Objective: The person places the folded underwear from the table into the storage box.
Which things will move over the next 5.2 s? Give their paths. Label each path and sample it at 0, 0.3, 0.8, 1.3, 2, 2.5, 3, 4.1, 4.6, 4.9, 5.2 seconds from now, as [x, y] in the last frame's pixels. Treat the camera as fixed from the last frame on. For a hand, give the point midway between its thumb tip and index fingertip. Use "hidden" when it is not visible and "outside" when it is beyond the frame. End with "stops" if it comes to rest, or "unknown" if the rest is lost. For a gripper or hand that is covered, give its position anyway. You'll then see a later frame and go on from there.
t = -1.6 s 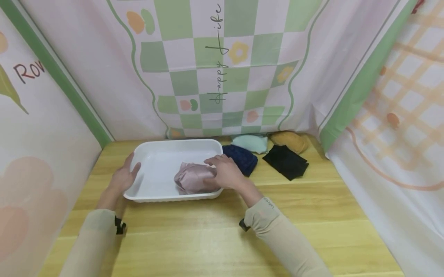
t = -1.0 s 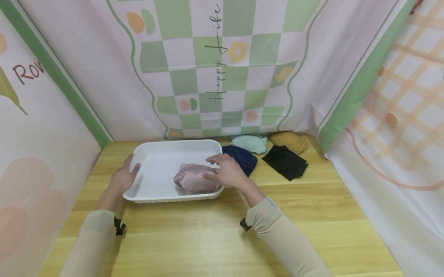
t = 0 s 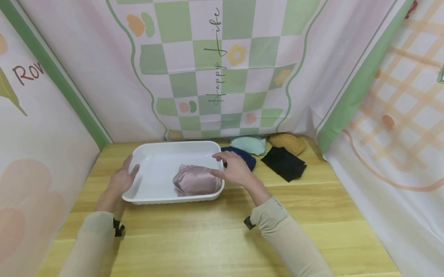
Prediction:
right hand: [220, 164] [224, 162] [230, 157] [234, 154] [239, 152] [241, 151] [244, 152] [247, 154] stops

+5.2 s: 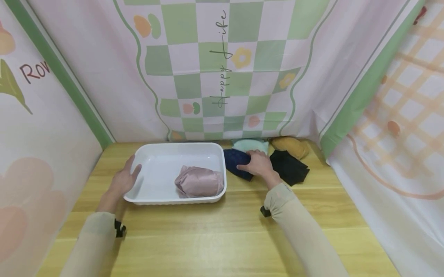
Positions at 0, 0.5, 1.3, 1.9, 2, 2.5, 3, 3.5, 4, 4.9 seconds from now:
folded navy blue underwear: [238, 163] [238, 162] [238, 163] [238, 162] [238, 161] [238, 158] [239, 154] [239, 152] [236, 149] [228, 146]
right hand: [251, 159] [251, 162] [252, 164] [253, 165] [253, 165] [253, 162] [254, 159] [254, 158] [251, 154] [243, 152]

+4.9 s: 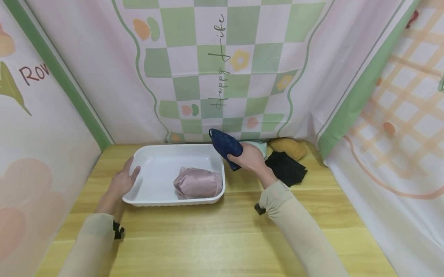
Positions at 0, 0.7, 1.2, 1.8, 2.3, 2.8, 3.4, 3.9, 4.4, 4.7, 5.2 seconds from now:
folded navy blue underwear: [227, 147] [217, 148] [211, 150] [202, 150] [197, 152] [196, 157] [198, 161] stops
right hand: [241, 153] [233, 153] [228, 154] [220, 153] [216, 154] [215, 156] [216, 157] [216, 154] [221, 152] [225, 151] [233, 151]

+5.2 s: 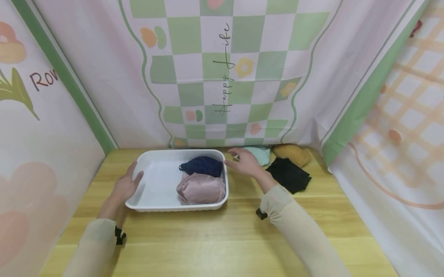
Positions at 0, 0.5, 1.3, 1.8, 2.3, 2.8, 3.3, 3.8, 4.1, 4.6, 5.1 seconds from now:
right hand: [236, 156] [243, 156] [251, 155] [258, 155] [264, 154] [271, 154] [277, 154] [281, 155] [283, 156] [289, 158] [295, 161]

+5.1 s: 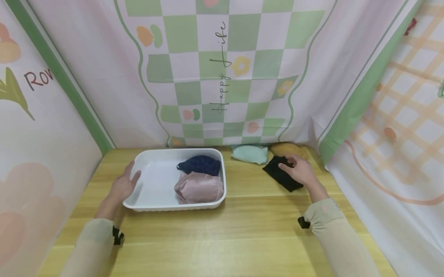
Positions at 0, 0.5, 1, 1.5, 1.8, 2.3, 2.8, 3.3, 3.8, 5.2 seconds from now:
folded black underwear: [284, 174] [284, 174] [282, 173] [281, 172] [281, 172] [281, 172] [282, 170] [281, 165] [277, 159] [263, 152]
right hand: [292, 159] [293, 162] [295, 166] [295, 171] [295, 171] [294, 172] [296, 172] [295, 167] [292, 164] [277, 156]

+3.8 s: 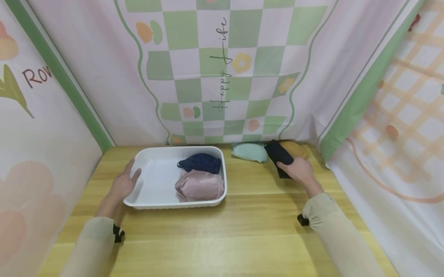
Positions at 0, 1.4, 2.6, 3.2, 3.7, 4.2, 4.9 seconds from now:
folded black underwear: [280, 158] [266, 148] [248, 147] [242, 146] [237, 146] [231, 147] [222, 148]
right hand: [293, 162] [277, 154] [262, 154] [256, 153] [251, 153] [246, 153] [237, 153]

